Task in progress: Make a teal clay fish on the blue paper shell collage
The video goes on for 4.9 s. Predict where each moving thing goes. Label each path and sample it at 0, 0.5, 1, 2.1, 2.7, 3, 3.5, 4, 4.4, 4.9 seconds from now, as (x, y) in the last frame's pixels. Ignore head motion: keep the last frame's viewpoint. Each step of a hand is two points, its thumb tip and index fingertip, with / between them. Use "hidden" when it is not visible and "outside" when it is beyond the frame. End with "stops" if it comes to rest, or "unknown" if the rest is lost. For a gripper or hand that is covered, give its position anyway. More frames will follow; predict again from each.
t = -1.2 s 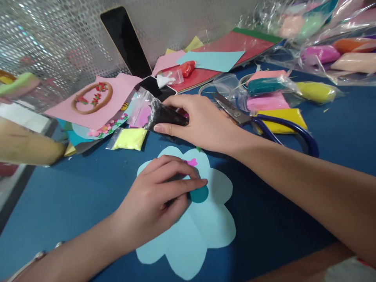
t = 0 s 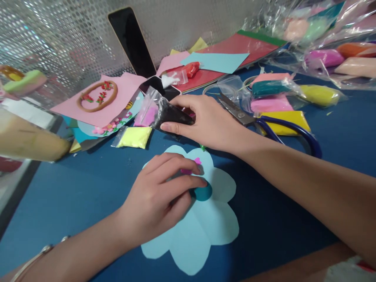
small bag of black clay: (172, 114) (170, 115) (166, 115) (141, 120) (119, 139) (120, 139) (128, 135) (127, 136) (126, 138) (120, 144)
left hand: (185, 183)/(209, 189) (187, 182)/(208, 187) (187, 183)/(206, 188) (145, 133)/(141, 123) (151, 136)/(150, 138) (151, 137)/(150, 142) (149, 135)/(151, 137) (150, 136)/(150, 136) (153, 137)/(152, 136) (154, 138)/(153, 138)
right hand: (162, 126)/(162, 114) (161, 127)/(163, 114) (162, 127)/(164, 108) (162, 133)/(161, 118) (157, 129)/(156, 132) (158, 129)/(157, 133) (157, 126)/(156, 128) (157, 126)/(159, 130) (156, 129)/(161, 134) (155, 133)/(154, 141)

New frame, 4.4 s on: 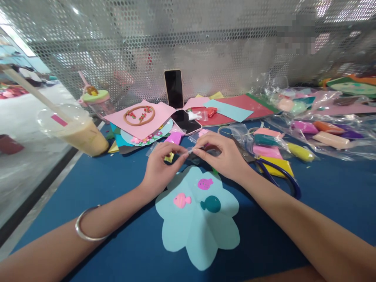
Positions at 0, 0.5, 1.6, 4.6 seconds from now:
small bag of black clay: (197, 155) (197, 155) (142, 139) (142, 139)
small bag of green clay: hidden hidden (221, 151) (232, 168)
small pink paper sheet: (196, 102) (196, 102) (196, 102) (188, 105)
left hand: (189, 155)/(187, 154) (190, 156)/(189, 156) (149, 196)/(165, 184) unknown
right hand: (195, 151)/(197, 155) (195, 153)/(193, 158) (215, 163)/(212, 128) (193, 111)/(191, 107)

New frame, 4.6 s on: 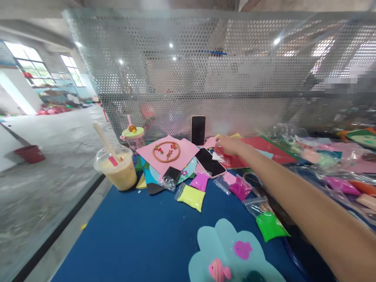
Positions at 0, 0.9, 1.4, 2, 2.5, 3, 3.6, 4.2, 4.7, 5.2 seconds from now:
small bag of green clay: (269, 224) (269, 224) (269, 224) (273, 224) outside (305, 264) (300, 271) outside stops
small pink paper sheet: (211, 143) (209, 140) (221, 140) stops
right hand: (217, 150)/(216, 146) (218, 140)/(217, 135) (231, 142)/(228, 135) (275, 229)/(262, 196) outside/(296, 251) outside/(313, 243) outside/(284, 267) outside/(285, 271) stops

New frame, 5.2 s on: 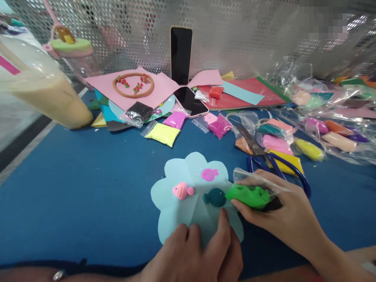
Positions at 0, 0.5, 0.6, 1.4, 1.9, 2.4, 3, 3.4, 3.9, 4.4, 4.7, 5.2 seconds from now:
small bag of black clay: (138, 113) (138, 113) (138, 113) (138, 113) (138, 113) (138, 113) (138, 113) (138, 113) (138, 113) (137, 114) (138, 114) (170, 87)
small bag of green clay: (249, 195) (248, 195) (248, 195) (252, 189) (252, 183) (248, 175) (239, 139) (224, 149) (215, 174) (246, 140) (237, 140) (241, 142)
left hand: (220, 249)/(229, 229) (221, 258)/(233, 236) (221, 256)/(232, 234) (244, 276)/(236, 223) outside/(238, 225) (233, 264)/(236, 240) (219, 197)/(212, 192) (222, 169)/(212, 176) (219, 162)/(211, 173) (131, 115)/(131, 110) (125, 115)/(123, 126) (150, 79)/(146, 97)
right hand: (237, 197)/(238, 188) (236, 196)/(237, 187) (237, 196)/(237, 187) (240, 193)/(241, 186) (248, 188)/(250, 181) (248, 186)/(256, 163) (243, 146)/(243, 132) (232, 156)/(228, 143) (232, 157)/(224, 166) (262, 117)/(257, 126) (243, 121)/(243, 125) (250, 112)/(251, 96)

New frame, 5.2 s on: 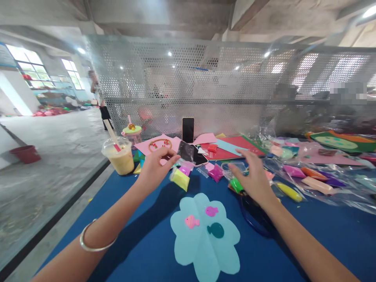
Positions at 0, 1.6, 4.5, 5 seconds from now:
small bag of black clay: (186, 152) (215, 165) (222, 162) (222, 162)
small bag of green clay: (237, 184) hidden (242, 164) (242, 164)
left hand: (181, 156)/(178, 161) (209, 171)/(207, 177) unknown
right hand: (228, 165)/(230, 155) (220, 177)/(225, 181) (233, 185)/(230, 185) (232, 168)/(229, 169)

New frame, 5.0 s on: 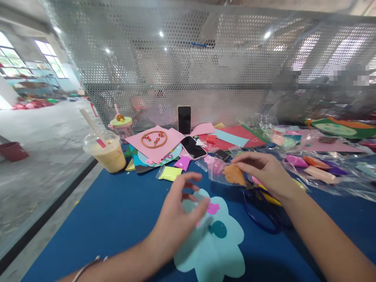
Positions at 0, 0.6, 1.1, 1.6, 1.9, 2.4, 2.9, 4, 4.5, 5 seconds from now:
small bag of orange-brown clay: (233, 174) (214, 182) (214, 176) (210, 173) (211, 173) (211, 172) (211, 177) (215, 191) (211, 190) (213, 183)
left hand: (208, 198)/(201, 180) (217, 182)/(209, 175) (220, 181)/(215, 180) (215, 179)/(211, 176) (217, 182)/(211, 182) (218, 185)/(214, 191) (213, 175)/(204, 186) (217, 179)/(211, 177) (213, 178)/(208, 178) (216, 183)/(209, 183)
right hand: (236, 163)/(232, 164) (211, 177)/(212, 178) (212, 178)/(210, 178) (211, 181)/(210, 175) (212, 180)/(215, 181) (213, 178)/(215, 181) (214, 179)/(216, 181) (215, 175)/(216, 180) (212, 180)/(210, 178) (211, 181)/(207, 175)

